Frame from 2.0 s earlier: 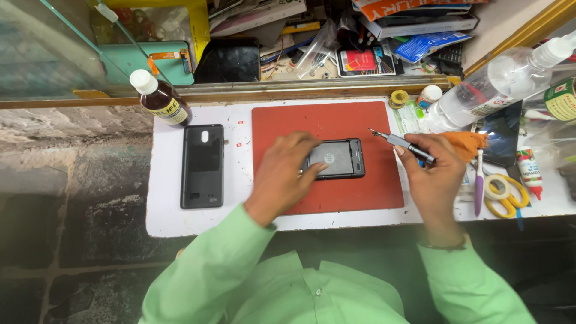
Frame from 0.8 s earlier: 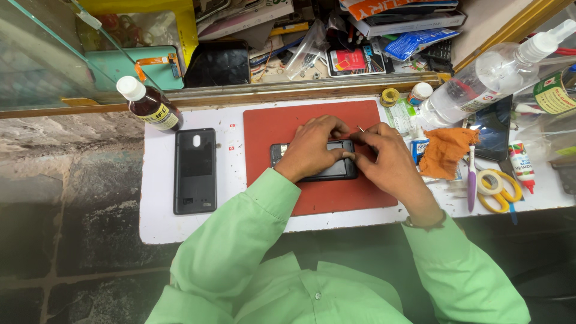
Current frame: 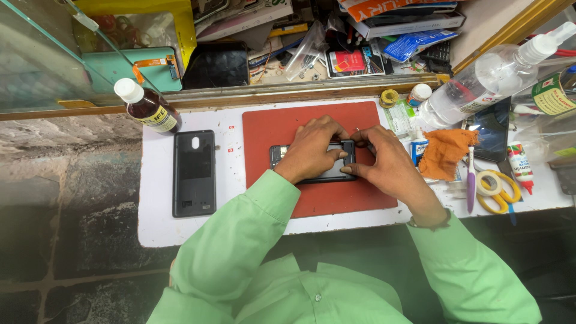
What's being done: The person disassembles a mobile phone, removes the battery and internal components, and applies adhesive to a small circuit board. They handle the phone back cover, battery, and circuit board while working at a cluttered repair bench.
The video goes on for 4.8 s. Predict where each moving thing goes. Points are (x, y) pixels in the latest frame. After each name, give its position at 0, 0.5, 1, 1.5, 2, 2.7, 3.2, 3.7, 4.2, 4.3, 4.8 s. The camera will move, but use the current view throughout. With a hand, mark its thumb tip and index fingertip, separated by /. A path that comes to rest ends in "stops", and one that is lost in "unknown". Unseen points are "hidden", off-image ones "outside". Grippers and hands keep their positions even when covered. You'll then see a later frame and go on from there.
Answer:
silver precision screwdriver: (371, 138) (380, 148) (375, 146) (375, 146) (375, 146) (375, 146) (375, 146) (375, 146) (375, 146) (375, 146) (383, 145)
small black plastic speaker cover: (349, 158) (352, 162) (353, 161) (374, 130) (366, 132) (368, 142) (384, 124) (391, 126) stops
left hand: (344, 156)/(343, 139) (343, 159)/(346, 141) (344, 150)/(343, 142) (346, 153)/(347, 142) (347, 151)/(345, 140) (341, 128)/(343, 119) (331, 123)/(331, 118) (330, 173)/(328, 141) (340, 145)/(356, 130) (337, 143)/(355, 128) (343, 153)/(360, 140)
right hand: (345, 171)/(354, 142) (372, 153)/(377, 139) (352, 164)/(360, 142) (375, 140)/(376, 124) (369, 138)/(366, 127) (372, 140)/(368, 127) (384, 128)/(386, 118) (352, 165)/(356, 150) (349, 153)/(352, 147) (349, 152)/(350, 141) (374, 145)/(377, 141)

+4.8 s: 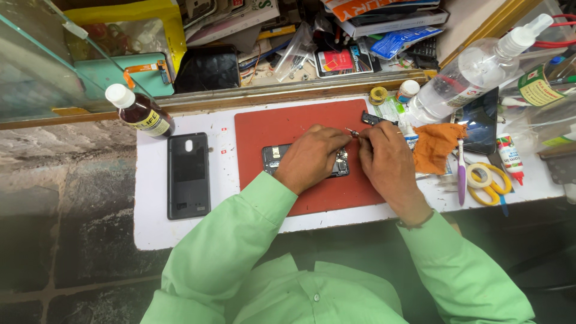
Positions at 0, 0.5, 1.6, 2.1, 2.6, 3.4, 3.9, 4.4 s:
left hand: (333, 150)/(349, 137) (333, 151)/(344, 145) (326, 156)/(323, 132) (326, 156)/(324, 141) (329, 152)/(338, 144) (326, 153)/(337, 147) (325, 152)/(339, 147) (333, 141)/(333, 135)
right hand: (363, 141)/(365, 137) (367, 131)/(369, 127) (342, 159)/(346, 151) (346, 158)/(348, 149) (359, 161)/(348, 155) (360, 154)/(344, 152) (358, 154)/(344, 150) (362, 170)/(350, 162)

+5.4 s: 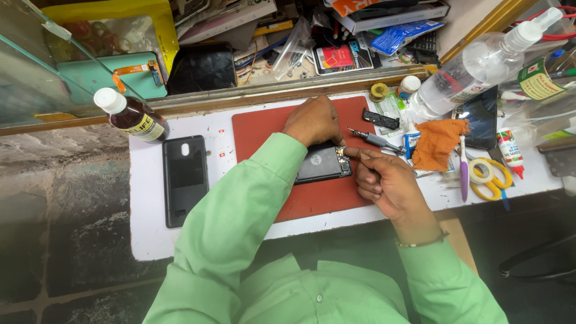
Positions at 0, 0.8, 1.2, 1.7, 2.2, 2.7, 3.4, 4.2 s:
orange cloth: (437, 143) (437, 143) (437, 143) (437, 143) (437, 143) (437, 143) (445, 129) (502, 104)
left hand: (340, 145)/(330, 134) (339, 144)/(331, 135) (332, 152)/(332, 128) (326, 182)/(320, 141) (332, 141)/(334, 139) (342, 188)/(337, 138) (344, 183)/(341, 136) (344, 184)/(341, 135)
right hand: (365, 158)/(346, 152) (363, 154)/(348, 151) (348, 162)/(351, 147) (343, 159)/(349, 153) (347, 160)/(349, 156) (468, 167)/(475, 158) (444, 174)/(435, 141) (543, 149)/(551, 129)

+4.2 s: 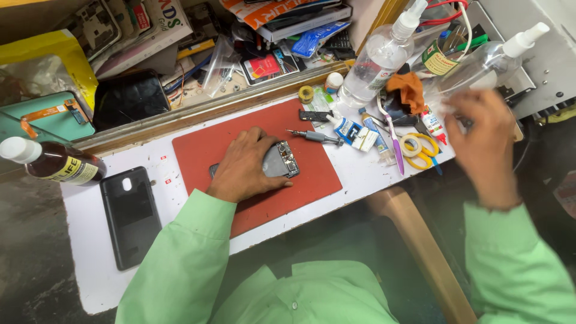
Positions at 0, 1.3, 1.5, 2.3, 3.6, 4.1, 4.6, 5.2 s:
small thin metal blade: hidden hidden hidden outside hidden hidden hidden (293, 139)
left hand: (288, 186)/(276, 141) (290, 183)/(280, 138) (289, 183)/(280, 139) (289, 182)/(280, 138) (290, 186)/(281, 142) (290, 185)/(279, 139) (294, 181)/(279, 139) (281, 160)/(282, 146)
right hand: (442, 120)/(442, 102) (499, 157)/(504, 151) (553, 131)/(563, 121) outside unknown

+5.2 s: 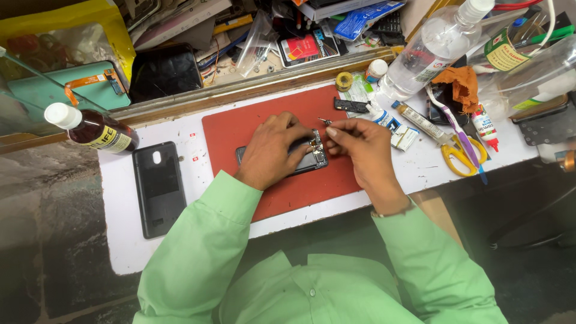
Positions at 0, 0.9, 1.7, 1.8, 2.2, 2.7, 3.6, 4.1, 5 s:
opened black phone body: (283, 157) (281, 158) (280, 159) (280, 159) (279, 159) (276, 159) (275, 160) (271, 162) (270, 162)
small thin metal blade: (324, 129) (314, 130) (313, 131) (313, 131) (312, 130) (310, 131) (362, 111) (308, 101) (306, 97)
left hand: (309, 150)/(311, 135) (326, 181)/(313, 140) (324, 182)/(311, 140) (325, 181)/(310, 140) (322, 181)/(309, 141) (321, 182)/(305, 141) (312, 183)/(306, 142) (257, 202)/(240, 171) (246, 206)/(227, 172)
right hand: (333, 131)/(334, 125) (317, 122)/(319, 121) (316, 122)/(317, 121) (315, 122)/(316, 120) (314, 122)/(315, 121) (313, 122)/(314, 123) (368, 106)/(370, 100) (313, 93)/(316, 89) (354, 144)/(359, 136)

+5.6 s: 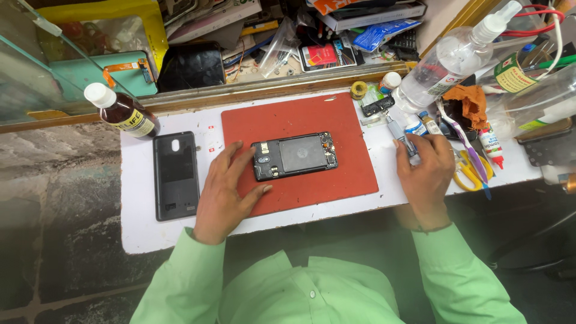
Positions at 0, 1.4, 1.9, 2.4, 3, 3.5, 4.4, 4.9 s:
small black plastic speaker cover: (378, 106) (377, 97) (380, 147) stops
left hand: (269, 189)/(251, 151) (273, 185)/(253, 141) (272, 187)/(254, 140) (273, 187)/(255, 140) (274, 187)/(256, 140) (274, 186)/(256, 140) (284, 163)/(278, 146) (332, 138)/(332, 134)
right hand: (399, 144)/(409, 135) (381, 98)/(377, 92) (382, 141)/(388, 127) (341, 148)/(338, 138) (337, 153)/(337, 135) (340, 153)/(338, 138) (335, 159)/(341, 134) (336, 154)/(344, 131)

